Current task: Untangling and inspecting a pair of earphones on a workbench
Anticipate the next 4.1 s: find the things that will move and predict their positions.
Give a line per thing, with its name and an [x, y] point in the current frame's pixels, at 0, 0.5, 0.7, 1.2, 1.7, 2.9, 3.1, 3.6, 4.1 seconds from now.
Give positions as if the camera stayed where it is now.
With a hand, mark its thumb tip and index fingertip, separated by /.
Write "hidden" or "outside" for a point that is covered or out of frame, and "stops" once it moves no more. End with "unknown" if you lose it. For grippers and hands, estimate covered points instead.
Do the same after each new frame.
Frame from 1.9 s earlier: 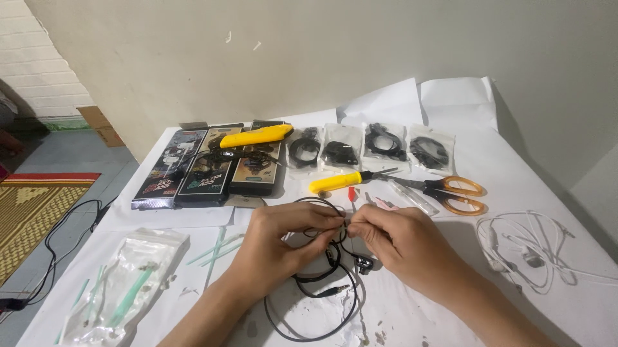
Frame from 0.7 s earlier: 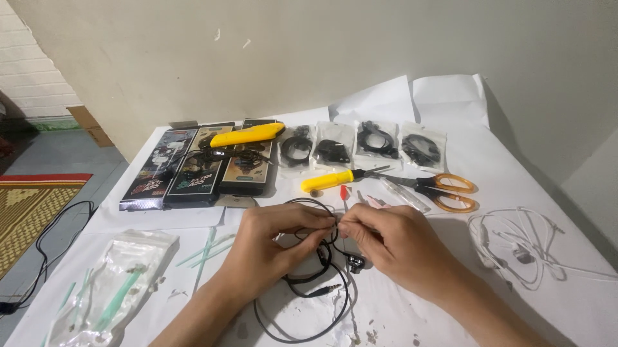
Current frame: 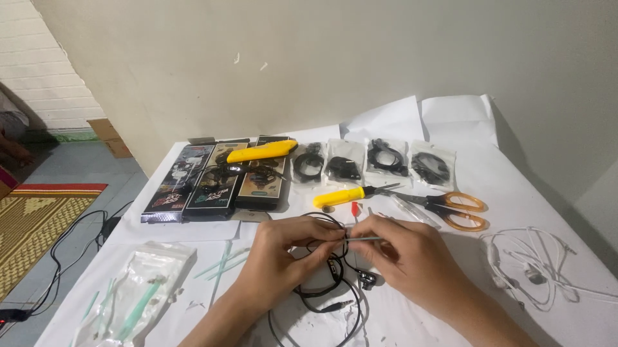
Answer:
black wired earphones: [332, 277] [333, 276] [333, 275] [334, 274] [330, 274] [351, 278] [339, 276] [332, 274] [333, 283]
thin mint-green cleaning swab: [365, 239] [354, 239] [368, 239] [353, 241] [377, 244] [396, 229] [393, 228] [396, 235] [381, 256]
left hand: [337, 247]/[343, 242] [338, 248]/[345, 240] [334, 246]/[343, 241] [339, 247]/[341, 235] [325, 227]/[336, 219] [362, 274]/[347, 273] [342, 255]/[312, 276] [350, 256]/[361, 243] [341, 254]/[340, 241]
right hand: [350, 252]/[353, 242] [355, 241]/[360, 255] [350, 247]/[356, 240] [350, 247]/[356, 265] [355, 247]/[358, 244] [375, 220]/[378, 230] [375, 222]/[376, 229] [373, 230]/[375, 234] [356, 253]/[360, 256]

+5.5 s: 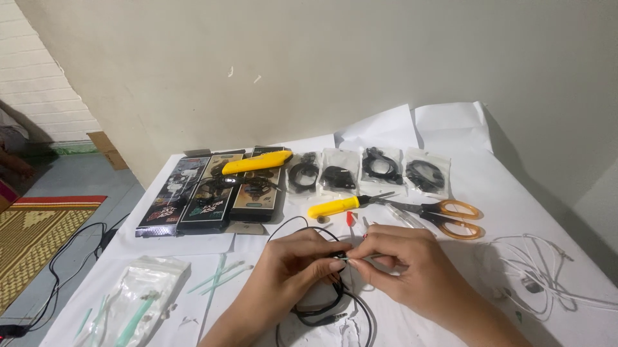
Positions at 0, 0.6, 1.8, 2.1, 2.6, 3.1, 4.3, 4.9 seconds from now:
thin mint-green cleaning swab: [367, 260] [369, 266] [368, 255] [369, 258] [373, 257] [377, 252] [374, 259] [371, 259]
left hand: [341, 264]/[352, 244] [345, 271]/[354, 248] [347, 274]/[350, 253] [349, 278]/[348, 259] [349, 275]/[351, 258] [342, 267]/[347, 251] [346, 277]/[345, 267] [347, 278]/[346, 265]

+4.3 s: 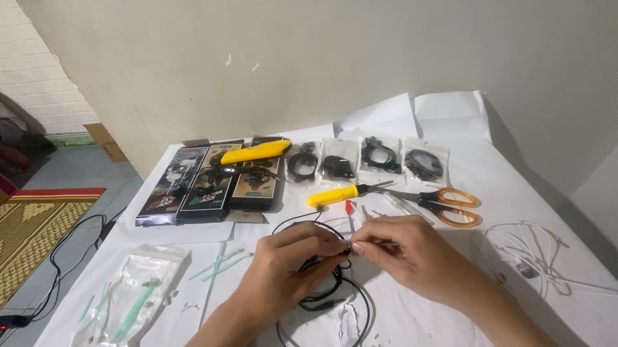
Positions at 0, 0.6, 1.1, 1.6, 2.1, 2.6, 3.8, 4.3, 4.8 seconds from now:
left hand: [344, 263]/[343, 253] [345, 263]/[344, 250] [344, 259]/[342, 249] [344, 260]/[342, 251] [342, 260]/[344, 253] [341, 258]/[337, 251] [348, 268]/[343, 261] stops
right hand: [353, 249]/[354, 257] [354, 249]/[355, 255] [350, 251]/[353, 249] [353, 251]/[356, 252] [358, 245]/[351, 245] [355, 250]/[356, 244] [352, 248]/[349, 246] stops

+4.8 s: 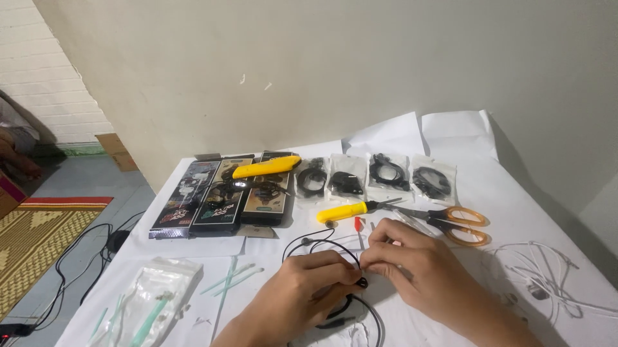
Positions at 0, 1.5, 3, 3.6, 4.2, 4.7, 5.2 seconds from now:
thin mint-green cleaning swab: [386, 267] [383, 263] [380, 268] [380, 262] [370, 264] [382, 261] [375, 262]
left hand: [355, 286]/[357, 282] [357, 278]/[351, 272] [355, 283]/[361, 275] [352, 268]/[347, 265] [351, 272]/[354, 266] [355, 279]/[355, 267] [354, 278]/[354, 272]
right hand: [367, 267]/[363, 265] [369, 264]/[366, 264] [373, 273]/[364, 276] [369, 263]/[364, 261] [366, 266]/[376, 281] [367, 270]/[366, 266] [366, 264]/[367, 269]

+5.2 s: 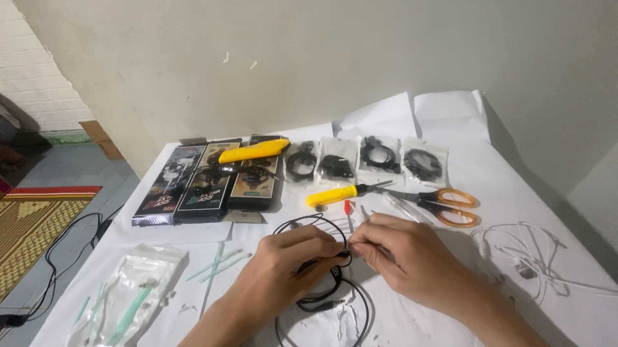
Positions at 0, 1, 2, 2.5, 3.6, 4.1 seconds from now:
left hand: [341, 261]/[341, 255] [336, 254]/[337, 244] [339, 259]/[340, 239] [339, 259]/[340, 247] [335, 258]/[337, 239] [340, 257]/[339, 250]
right hand: [354, 247]/[355, 252] [352, 253]/[350, 242] [360, 248]/[360, 252] [356, 250]/[350, 243] [352, 249]/[356, 252] [350, 255]/[351, 238]

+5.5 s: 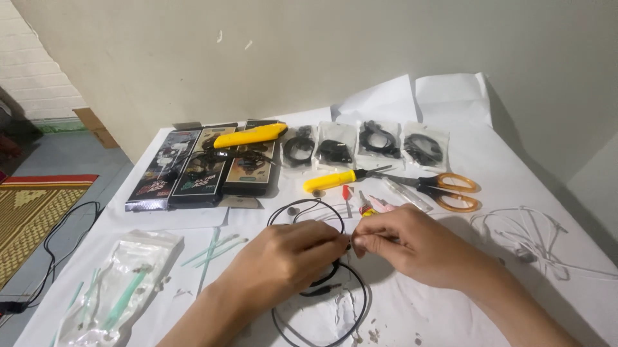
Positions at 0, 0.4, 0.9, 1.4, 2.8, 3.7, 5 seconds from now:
black wired earphones: [329, 273] [330, 264] [329, 271] [327, 260] [330, 262] stops
thin mint-green cleaning swab: [363, 240] [355, 226] [365, 232] [373, 228] [378, 232] [378, 232] [377, 220]
left hand: [337, 246]/[340, 247] [342, 236]/[338, 238] [331, 239]/[328, 251] [332, 224]/[332, 209] [334, 230]/[336, 219] [334, 231]/[341, 209] [338, 234]/[350, 214]
right hand: [355, 240]/[360, 258] [354, 225]/[350, 224] [359, 233]/[357, 248] [349, 228]/[352, 231] [351, 229]/[356, 235] [354, 230]/[353, 233] [360, 225]/[359, 226]

